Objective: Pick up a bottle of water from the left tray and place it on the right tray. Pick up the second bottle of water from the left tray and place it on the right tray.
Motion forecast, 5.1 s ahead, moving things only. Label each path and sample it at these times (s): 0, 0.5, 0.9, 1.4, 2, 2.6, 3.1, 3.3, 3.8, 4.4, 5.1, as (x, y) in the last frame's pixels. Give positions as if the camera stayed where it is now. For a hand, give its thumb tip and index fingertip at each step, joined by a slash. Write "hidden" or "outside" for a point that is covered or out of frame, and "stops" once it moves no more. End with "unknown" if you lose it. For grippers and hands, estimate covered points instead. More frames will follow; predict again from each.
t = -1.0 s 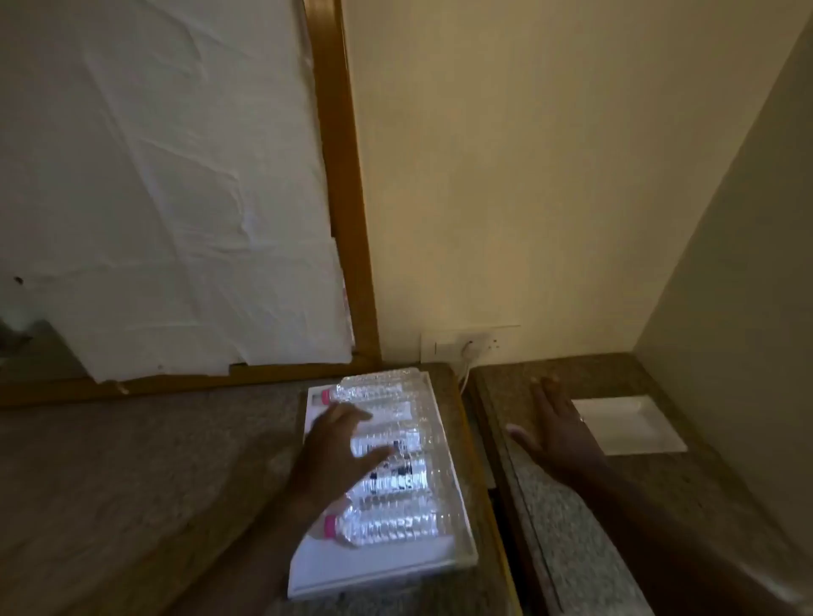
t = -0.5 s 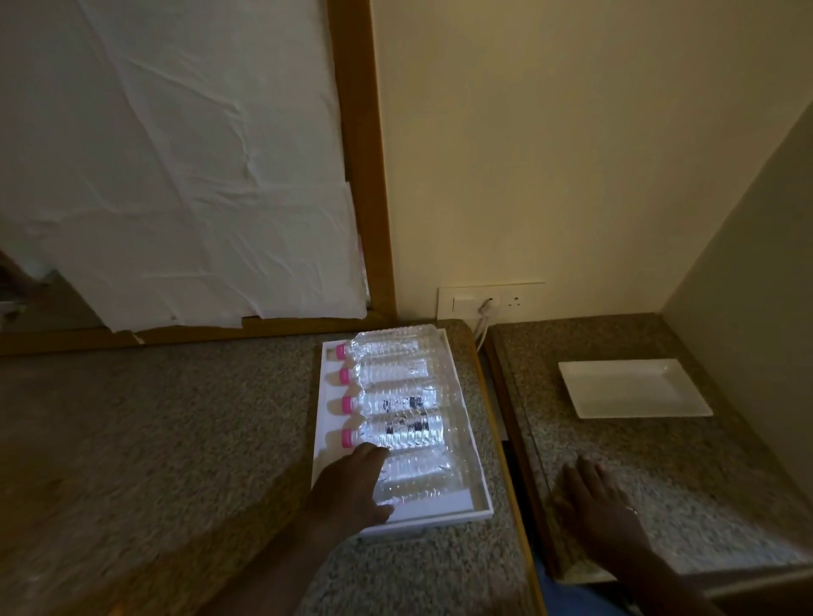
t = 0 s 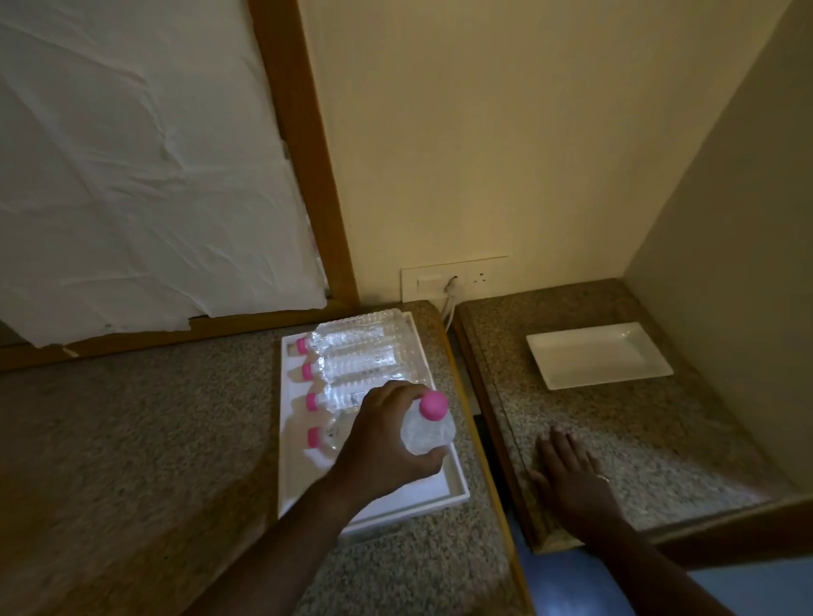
clear water bottle with pink cap: (427, 429) (494, 375) (670, 302) (660, 321) stops
clear water bottle with pink cap: (343, 434) (343, 434) (343, 434) (343, 434) (343, 434) (384, 421) (386, 426) (407, 413) (450, 394) (578, 321) (615, 327)
left hand: (447, 452)/(434, 399) (521, 401)/(483, 353) (692, 318)/(658, 281) (682, 339)/(652, 303) (562, 381)/(524, 344) (393, 447)/(367, 400) (372, 449)/(367, 390) (409, 434)/(402, 369) (478, 419)/(453, 368) (614, 332)/(578, 295) (645, 341)/(617, 304)
right hand: (532, 468)/(546, 433) (594, 449)/(601, 425) (644, 435)/(650, 406) (642, 437)/(647, 409) (616, 438)/(627, 416) (544, 456)/(546, 433) (542, 456)/(545, 429) (540, 452)/(544, 430) (542, 446)/(543, 437) (622, 438)/(629, 417) (631, 437)/(639, 413)

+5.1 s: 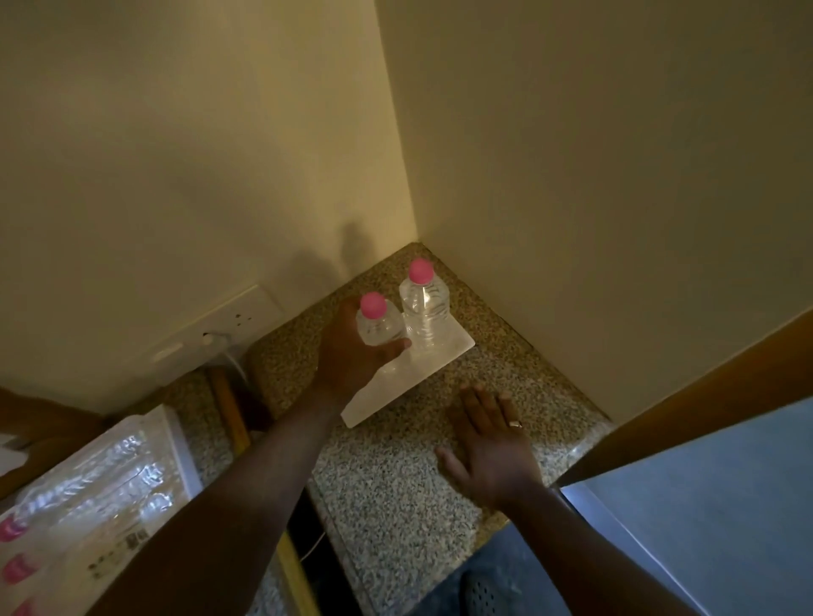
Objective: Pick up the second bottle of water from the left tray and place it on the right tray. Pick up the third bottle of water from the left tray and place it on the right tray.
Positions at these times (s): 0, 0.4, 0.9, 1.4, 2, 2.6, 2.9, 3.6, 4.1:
clear water bottle with pink cap: (95, 556) (95, 556) (95, 556) (109, 568) outside outside outside (304, 354) (333, 350)
left hand: (409, 341)/(373, 304) (387, 360)/(338, 309) (151, 580)/(105, 536) outside/(71, 577) outside outside/(43, 574) (108, 587)/(43, 551) (344, 359)/(301, 331) (376, 355)/(330, 320)
right hand: (441, 447)/(453, 404) (440, 446)/(453, 402) (377, 489)/(396, 460) (360, 531)/(364, 489) (357, 531)/(355, 484) (341, 526)/(361, 490) (340, 526)/(358, 491) (416, 466)/(429, 422) (419, 465)/(431, 419)

